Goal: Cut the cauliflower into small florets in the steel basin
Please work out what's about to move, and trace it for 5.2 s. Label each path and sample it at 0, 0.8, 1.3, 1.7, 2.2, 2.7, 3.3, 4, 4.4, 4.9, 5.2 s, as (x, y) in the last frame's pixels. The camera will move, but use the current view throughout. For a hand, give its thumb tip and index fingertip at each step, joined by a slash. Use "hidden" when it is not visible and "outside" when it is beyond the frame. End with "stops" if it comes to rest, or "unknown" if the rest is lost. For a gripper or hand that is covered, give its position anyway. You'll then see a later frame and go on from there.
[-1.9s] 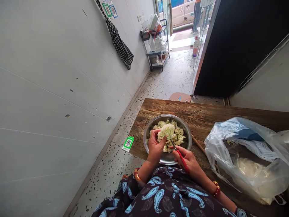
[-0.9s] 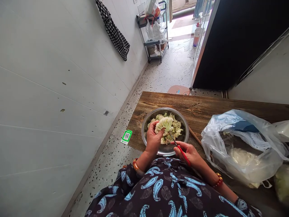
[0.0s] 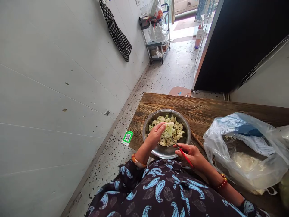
red-handled scissors: (182, 153) (178, 148) (179, 147) (182, 149) (183, 150) (182, 149) (180, 147) (181, 149) (186, 146) (179, 140) (180, 138)
cauliflower piece: (168, 130) (162, 128) (165, 127) (167, 128) (169, 129) (167, 128) (168, 129) (168, 130) (166, 131) (170, 138) (170, 137)
left hand: (167, 126)/(169, 125) (160, 124)/(165, 125) (163, 126)/(164, 122) (168, 129)/(167, 124) (169, 130)/(168, 125) (167, 130)/(164, 123) (168, 131)/(165, 126) (168, 131)/(166, 127) (167, 131)/(166, 130) (172, 137)/(175, 140) (176, 141)/(176, 137)
right hand: (175, 152)/(172, 152) (175, 152)/(174, 142) (176, 152)/(175, 141) (177, 153)/(175, 146) (178, 151)/(176, 147) (178, 150)/(177, 144) (176, 149)/(176, 143) (177, 150)/(176, 146) (182, 146)/(182, 142) (177, 143)/(174, 136) (177, 142)/(175, 134)

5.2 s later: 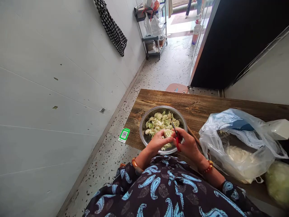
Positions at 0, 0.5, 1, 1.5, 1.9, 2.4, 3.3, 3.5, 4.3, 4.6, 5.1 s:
red-handled scissors: (177, 134) (180, 135) (188, 128) (186, 124) (179, 128) (182, 130) (183, 139) (182, 138) (176, 127) (180, 127) (180, 128)
cauliflower piece: (168, 134) (169, 134) (165, 136) (159, 133) (163, 129) (159, 130) hidden hidden hidden hidden hidden
cauliflower piece: hidden hidden hidden hidden hidden hidden (158, 132) (158, 133) (163, 135) (165, 135) (167, 133)
left hand: (174, 137)/(173, 133) (170, 142)/(173, 133) (165, 141)/(167, 133) (158, 127)/(156, 124) (165, 132)/(163, 119) (162, 131)/(159, 123) (164, 141)/(160, 134) (159, 139)/(159, 135) (159, 133)/(161, 131) (158, 130)/(165, 129) (165, 132)/(164, 129)
right hand: (175, 138)/(172, 130) (177, 137)/(177, 129) (181, 129)/(185, 122) (178, 126)/(183, 120) (172, 131)/(174, 124) (177, 132)/(179, 124) (177, 141)/(179, 136) (177, 140)/(179, 136) (170, 132)/(170, 122) (173, 128)/(174, 123) (174, 129)/(175, 124)

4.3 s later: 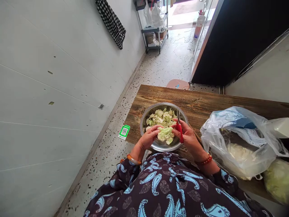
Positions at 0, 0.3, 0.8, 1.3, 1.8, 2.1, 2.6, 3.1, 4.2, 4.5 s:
red-handled scissors: (180, 126) (184, 126) (184, 127) (181, 140) (179, 143) (179, 143) (185, 131) (185, 131) (181, 141) (181, 142)
cauliflower piece: (165, 133) (168, 133) (170, 132) (170, 134) (169, 135) (169, 135) (172, 131) (173, 128) (165, 126) (165, 126)
left hand: (161, 131)/(164, 130) (161, 128)/(167, 127) (168, 131)/(167, 128) (169, 129)/(169, 128) (170, 129)/(169, 131) (169, 130)/(168, 130) (175, 135)/(173, 124) (171, 132)/(169, 121) (165, 128)/(164, 122) (166, 129)/(165, 123)
right hand: (173, 130)/(173, 120) (177, 127)/(177, 122) (178, 127)/(179, 123) (177, 143)/(175, 133) (174, 142)/(172, 135) (174, 142)/(172, 141) (182, 130)/(177, 129) (175, 134)/(179, 125) (179, 147)/(176, 137) (179, 146)/(176, 139)

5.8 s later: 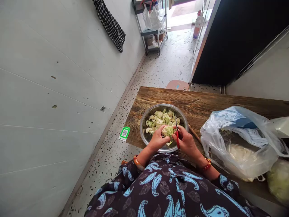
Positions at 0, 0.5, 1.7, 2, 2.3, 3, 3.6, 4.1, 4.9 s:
red-handled scissors: (177, 133) (192, 125) (180, 134) (182, 130) (179, 131) (180, 147) (178, 145) (179, 144) (184, 138)
cauliflower piece: (168, 131) (164, 133) (171, 130) (169, 128) (167, 128) (162, 126) (162, 127) stops
left hand: (169, 138)/(170, 128) (167, 137)/(166, 127) (173, 135)/(172, 127) (169, 130)/(168, 125) (169, 130)/(167, 125) (165, 125)/(161, 122) (166, 127)/(163, 124) (166, 129)/(163, 127) (166, 127)/(163, 127)
right hand: (172, 136)/(172, 129) (187, 124)/(187, 121) (177, 131)/(176, 133) (176, 130)/(177, 127) (173, 132)/(174, 127) (174, 147)/(170, 143) (174, 145)/(169, 145) (175, 145)/(170, 145) (178, 142)/(178, 133)

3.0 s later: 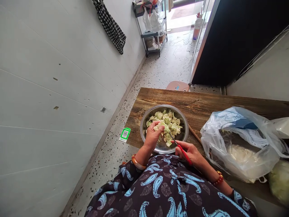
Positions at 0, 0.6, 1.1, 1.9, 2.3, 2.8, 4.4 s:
red-handled scissors: (180, 148) (178, 146) (179, 145) (184, 139) (179, 133) (179, 134) hidden
cauliflower piece: (162, 127) (162, 128) (162, 128) (164, 129) (168, 134) (169, 137) hidden
left hand: (165, 126)/(161, 123) (166, 128)/(163, 125) (166, 130)/(163, 127) (166, 128)/(163, 128) (170, 132)/(169, 133) (172, 138)/(174, 135) (165, 134)/(166, 122)
right hand: (174, 148)/(170, 144) (174, 146)/(169, 145) (175, 145)/(171, 146) (178, 142)/(178, 134) (175, 137)/(175, 128) (174, 137)/(175, 128) unknown

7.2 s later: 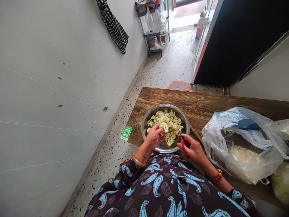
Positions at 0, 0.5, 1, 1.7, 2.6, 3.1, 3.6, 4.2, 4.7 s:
red-handled scissors: (182, 140) (175, 134) (178, 131) hidden (178, 127) (177, 131) (176, 134) (172, 128) (176, 130)
cauliflower piece: (163, 127) (169, 134) (169, 132) (162, 131) hidden hidden hidden hidden hidden
cauliflower piece: hidden hidden hidden hidden hidden (154, 131) (154, 128) (164, 130) (169, 129)
left hand: (166, 129)/(164, 126) (171, 133)/(171, 133) (172, 133)/(171, 130) (165, 132)/(165, 132) (147, 127)/(148, 125) (152, 133)/(153, 132) (151, 129)/(151, 131) (161, 130)/(161, 128) (166, 131)/(165, 129)
right hand: (177, 144)/(177, 137) (175, 138)/(170, 129) (175, 135)/(176, 126) unknown

